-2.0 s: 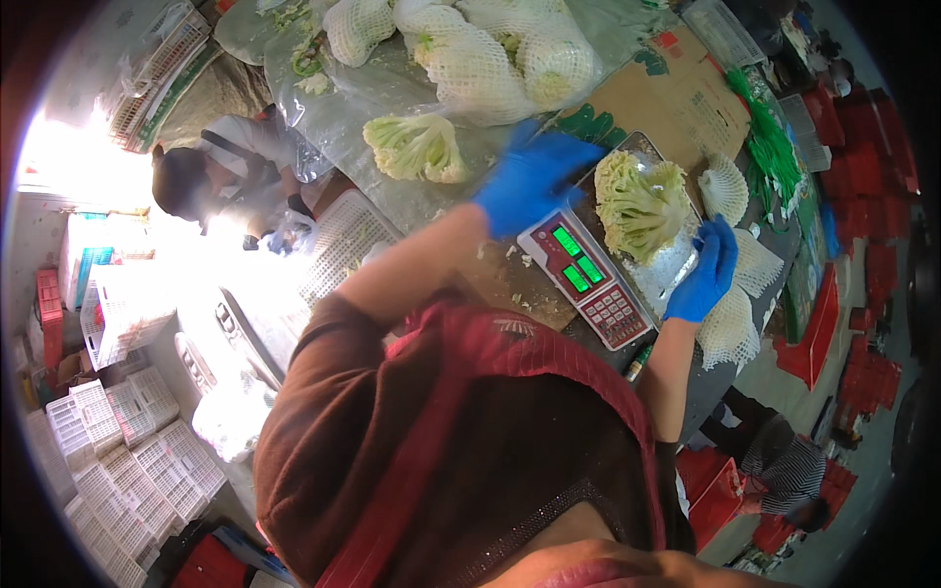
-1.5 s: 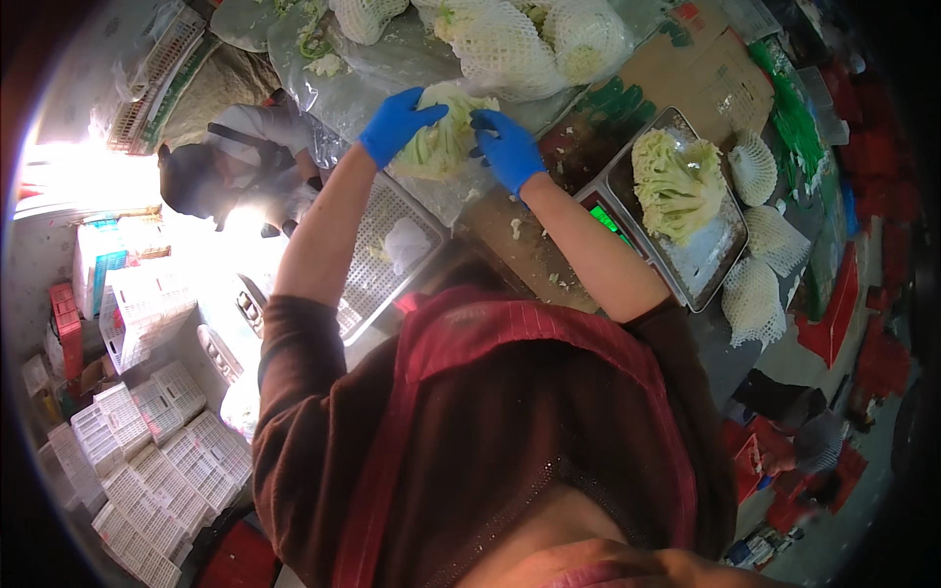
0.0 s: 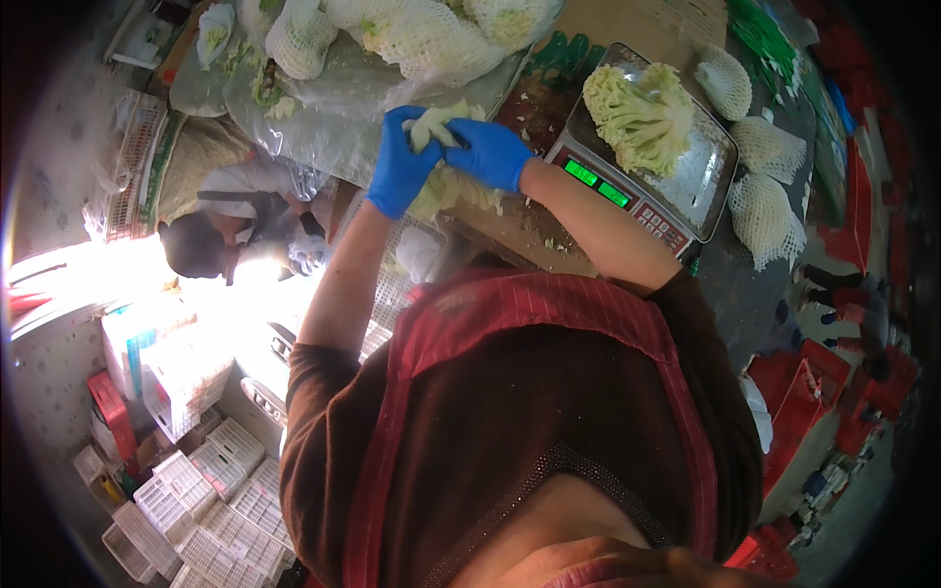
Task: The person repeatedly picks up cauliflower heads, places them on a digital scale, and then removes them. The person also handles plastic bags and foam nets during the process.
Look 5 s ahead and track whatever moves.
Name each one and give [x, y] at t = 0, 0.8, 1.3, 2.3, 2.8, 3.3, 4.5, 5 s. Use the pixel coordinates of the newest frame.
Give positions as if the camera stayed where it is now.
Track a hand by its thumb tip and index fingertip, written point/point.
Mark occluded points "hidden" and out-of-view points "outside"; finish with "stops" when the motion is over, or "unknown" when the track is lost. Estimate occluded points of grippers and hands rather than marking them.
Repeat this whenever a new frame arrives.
cauliflower half: [640, 115] [640, 115] [641, 140] [707, 149] [707, 149] [696, 136] [654, 121] [666, 118]
long-stemmed cauliflower floret: [441, 125] [660, 215] [690, 162] [681, 150] [684, 127] [718, 123] [683, 86] [683, 86]
left hand: [431, 138]/[426, 112] [414, 109]/[398, 77] [673, 111]/[676, 94] [697, 117]/[704, 101] [509, 70]/[492, 35] [653, 138]/[670, 98] [667, 167]/[632, 94] [643, 127]/[631, 72]
right hand: [441, 156]/[445, 142] [700, 205]/[675, 173] [721, 174]/[710, 151] [727, 137]/[702, 127] [714, 99]/[686, 102] [729, 99]/[710, 100] [737, 88]/[716, 81] [710, 159]/[715, 145]

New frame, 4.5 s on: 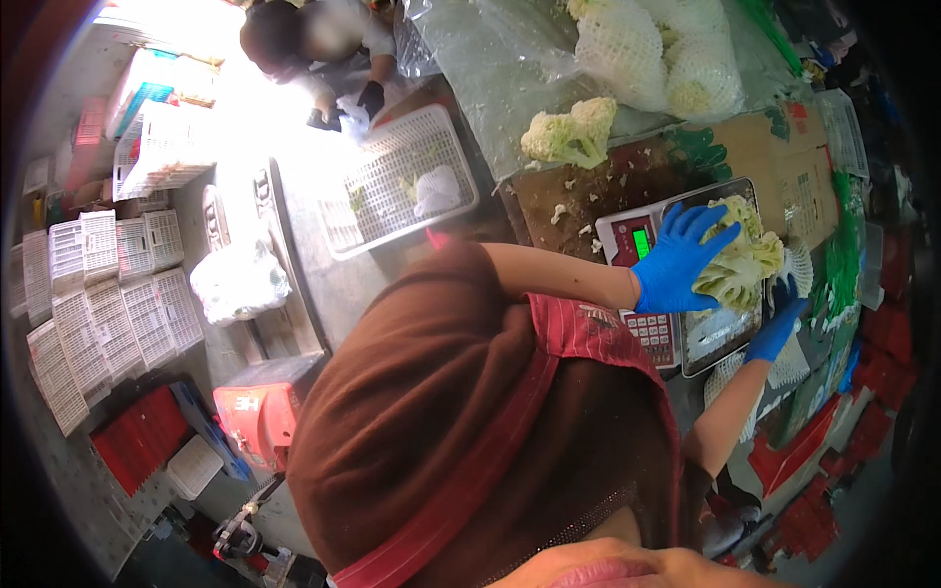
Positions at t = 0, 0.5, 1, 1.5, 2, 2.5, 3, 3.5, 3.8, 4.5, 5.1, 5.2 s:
cauliflower half: [734, 262] [737, 263] [731, 238] stops
white foam net sleeve: hidden hidden hidden hidden hidden hidden [614, 534] outside [570, 566] [573, 545] [575, 552] [601, 547]
left hand: [710, 300]/[735, 228] [717, 256]/[745, 212] [654, 115]/[667, 119] [686, 156]/[695, 158] [689, 361]/[694, 372] [675, 318]/[680, 322] [675, 331]/[681, 336] [667, 417]/[669, 426] [616, 509]/[626, 531] [537, 527]/[558, 532] [591, 545]/[593, 549] [620, 533]/[620, 540]
right hand: [799, 291]/[787, 271] [738, 321]/[748, 314] [632, 399]/[626, 392] [583, 569]/[586, 562] [628, 571]/[633, 572] [623, 502]/[637, 516] [597, 548]/[611, 544] outside [509, 578]/[544, 580] [509, 543]/[536, 552] [518, 528]/[539, 546] [520, 534]/[542, 552]

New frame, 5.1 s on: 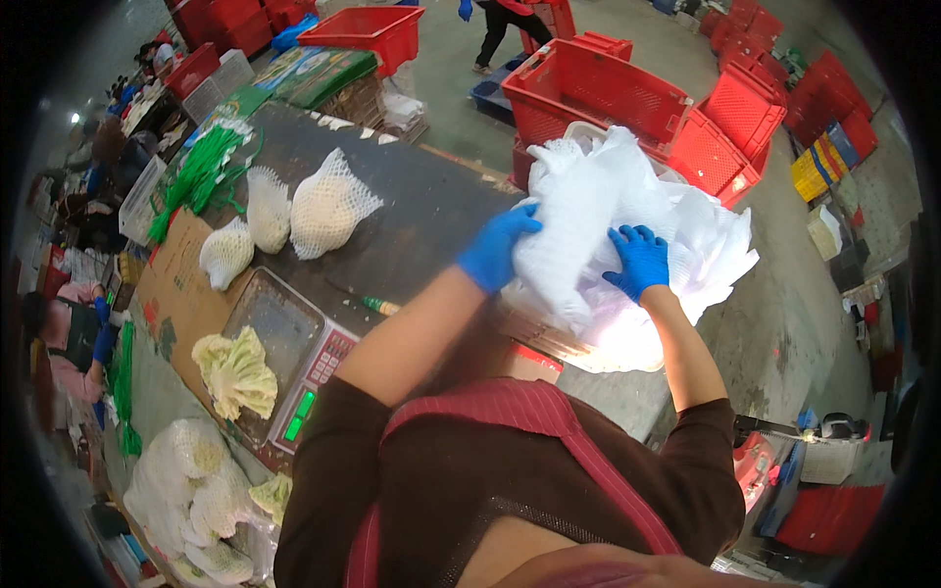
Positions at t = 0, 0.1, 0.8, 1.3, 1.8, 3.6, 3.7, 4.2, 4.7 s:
cauliflower half: [235, 372] [235, 372] [235, 372] [235, 372] [235, 372] [242, 361] [246, 364] [249, 375] [196, 296]
white foam net sleeve: [565, 228] [522, 224] [312, 343] [295, 410] [320, 405] [226, 359] [233, 363] [234, 369] [184, 288]
left hand: [535, 230]/[548, 204] [484, 234]/[502, 203] [261, 318]/[232, 300] [198, 366]/[182, 352] [235, 425]/[233, 403] [204, 391]/[213, 395] [208, 392]/[215, 396] [228, 391]/[221, 379] [201, 432]/[200, 413]
right hand: [611, 275]/[613, 230] [612, 272]/[615, 224] [315, 318]/[299, 292] [206, 360]/[193, 350] [286, 359]/[279, 369] [218, 311]/[220, 309] [220, 313]/[221, 307] [251, 365]/[231, 335] [203, 257]/[193, 274]

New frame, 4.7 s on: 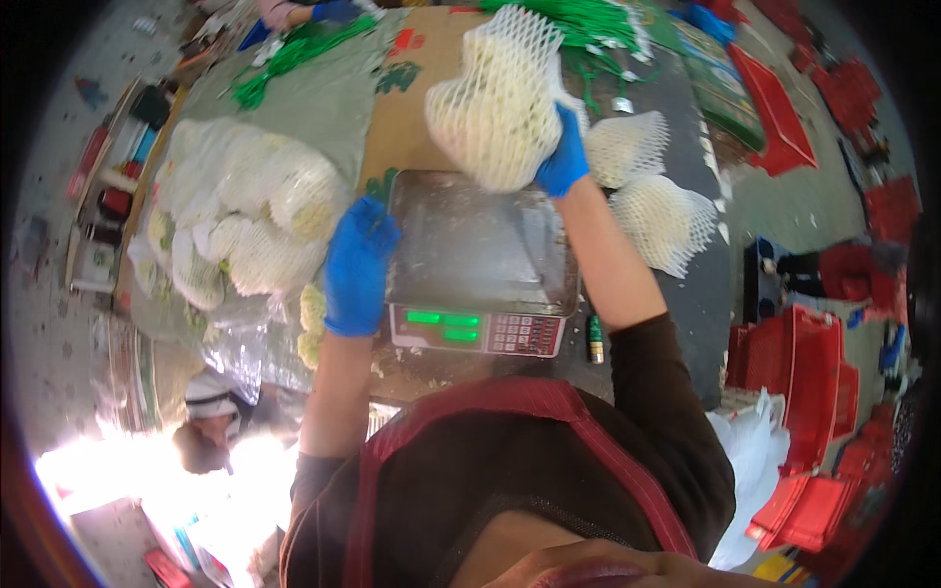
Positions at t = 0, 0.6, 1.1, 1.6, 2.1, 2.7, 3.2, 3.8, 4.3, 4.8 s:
cauliflower half: [497, 115] [464, 107] stops
white foam net sleeve: [501, 97] [462, 98] stops
whole cauliflower head: [272, 257] [272, 257] [274, 250] [290, 250] [276, 267] [190, 292] [367, 292] [387, 334] [397, 338] [393, 358]
white foam net wrapper: [276, 257] [276, 257] [280, 247] [296, 245] [281, 263] [192, 267] [374, 255] [378, 297] [377, 343] [342, 343]
left hand: [350, 226]/[367, 203] [316, 332]/[285, 317] [248, 245]/[244, 251] [253, 269]/[267, 255] [238, 280]/[262, 256] [161, 324]/[171, 271] [286, 309]/[306, 280] [377, 329]/[393, 275] [363, 335]/[376, 298] [386, 330]/[393, 284]
right hand: [552, 106]/[519, 97] [491, 89]/[515, 84] [554, 267]/[541, 262] [377, 291]/[367, 280] [280, 266]/[286, 236] [232, 302]/[205, 263] [413, 237]/[396, 229] [415, 371]/[408, 301] [430, 362]/[421, 342] [352, 323]/[349, 301]

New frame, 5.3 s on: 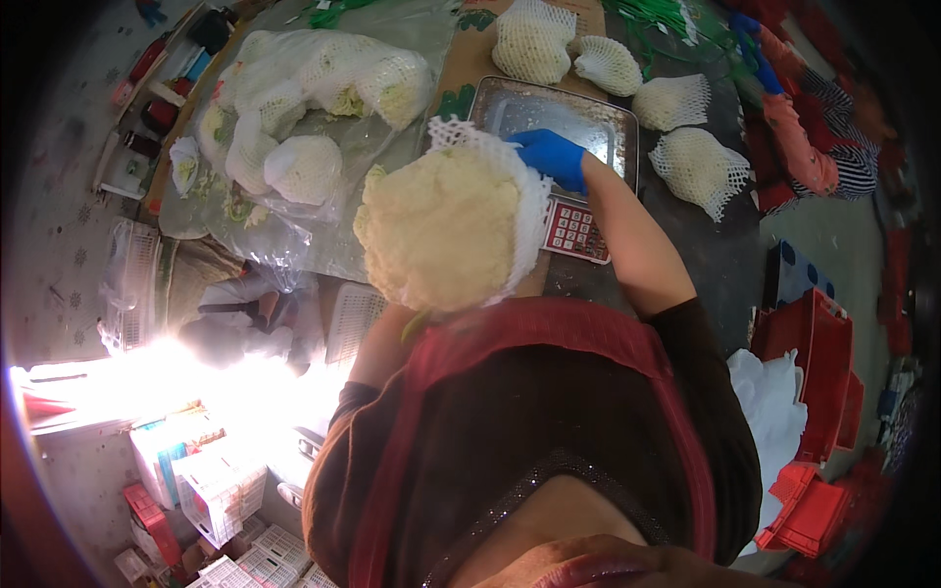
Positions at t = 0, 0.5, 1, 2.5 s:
whole cauliflower head: [441, 226] [441, 232] [415, 229] [553, 188]
white foam net wrapper: [507, 176] [504, 182] [519, 218] [332, 389]
left hand: [445, 224]/[451, 194] [438, 223]/[441, 191] [436, 222]/[438, 189] [308, 380]/[313, 379]
right hand: [506, 160]/[493, 153] [517, 154]/[506, 147] [510, 176]/[494, 178] [556, 179]/[517, 175]

